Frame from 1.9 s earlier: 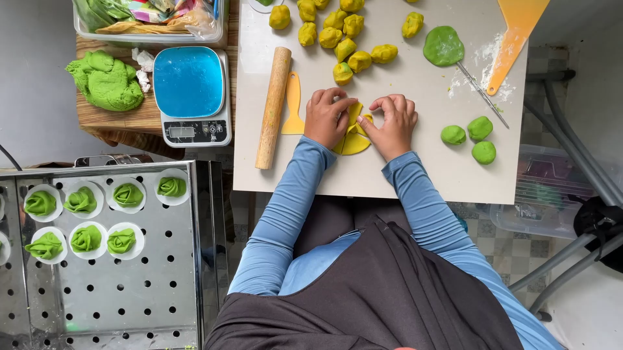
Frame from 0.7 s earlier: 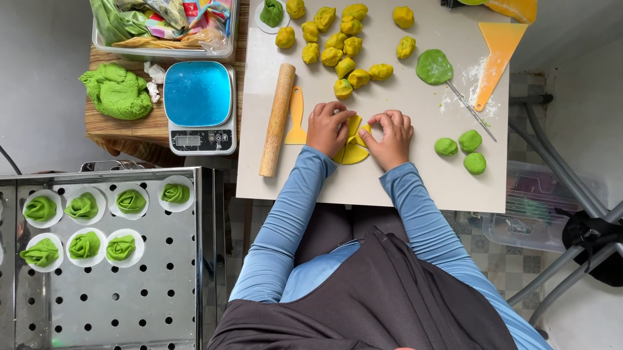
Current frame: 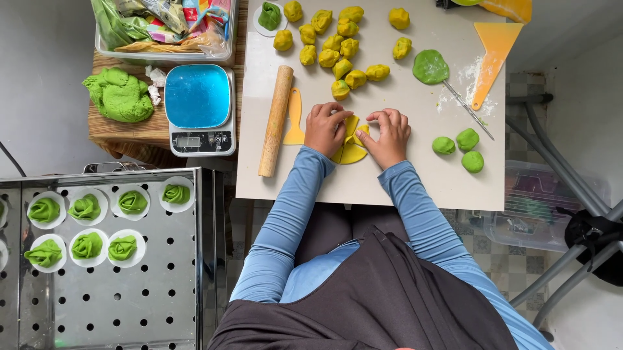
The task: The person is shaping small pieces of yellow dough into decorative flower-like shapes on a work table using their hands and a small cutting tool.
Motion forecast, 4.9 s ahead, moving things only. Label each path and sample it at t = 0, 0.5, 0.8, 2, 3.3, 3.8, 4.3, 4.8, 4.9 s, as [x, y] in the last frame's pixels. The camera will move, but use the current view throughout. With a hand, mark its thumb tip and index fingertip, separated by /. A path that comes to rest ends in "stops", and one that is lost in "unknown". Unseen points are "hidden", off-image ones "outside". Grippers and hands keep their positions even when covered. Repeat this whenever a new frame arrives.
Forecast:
right hand: [359, 133]/[371, 123] [359, 132]/[370, 122] [357, 138]/[370, 125] [357, 136]/[371, 123] [358, 144]/[362, 132] [355, 148]/[356, 136] [355, 145]/[359, 129] [359, 140]/[364, 129] [361, 140]/[364, 128]

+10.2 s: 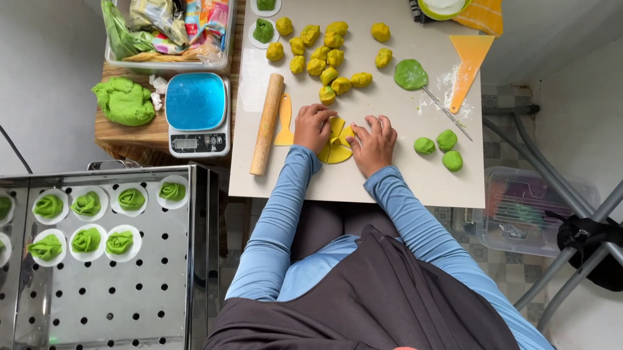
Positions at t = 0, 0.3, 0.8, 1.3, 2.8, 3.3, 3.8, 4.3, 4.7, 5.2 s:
right hand: [347, 139]/[353, 129] [347, 135]/[355, 115] [340, 138]/[346, 115] [341, 140]/[345, 123] [341, 140]/[346, 121] [340, 145]/[343, 129] stops

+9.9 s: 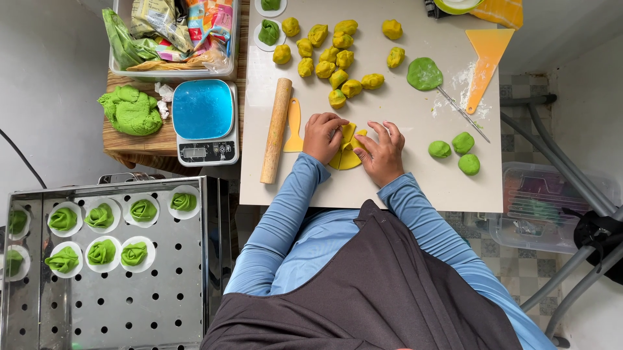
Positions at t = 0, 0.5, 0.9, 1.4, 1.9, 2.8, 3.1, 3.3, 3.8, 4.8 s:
left hand: [340, 128]/[347, 123] [340, 128]/[346, 123] [339, 128]/[346, 124] [340, 128]/[346, 124] [340, 127]/[346, 123] [340, 128]/[346, 124] [340, 128]/[346, 124] [339, 128]/[346, 123] [366, 162]/[366, 139] [378, 177]/[367, 145]
right hand: [355, 148]/[357, 139] [351, 153]/[353, 143] [352, 152]/[354, 141] [352, 150]/[355, 138] [354, 152]/[356, 142] [359, 159]/[364, 152] [362, 157]/[367, 154] [362, 156]/[367, 154] [377, 148]/[378, 137] [372, 148]/[375, 139]

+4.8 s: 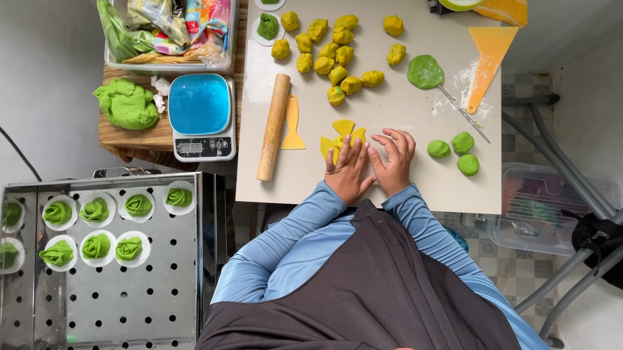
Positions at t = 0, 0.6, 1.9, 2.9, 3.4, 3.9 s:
left hand: [376, 177]/[366, 145] [380, 190]/[370, 154] [376, 184]/[370, 157] stops
right hand: [371, 148]/[373, 139] [369, 148]/[371, 139] [369, 146]/[372, 138] [466, 126]/[475, 120] [473, 130]/[479, 132] [480, 131]/[485, 136]

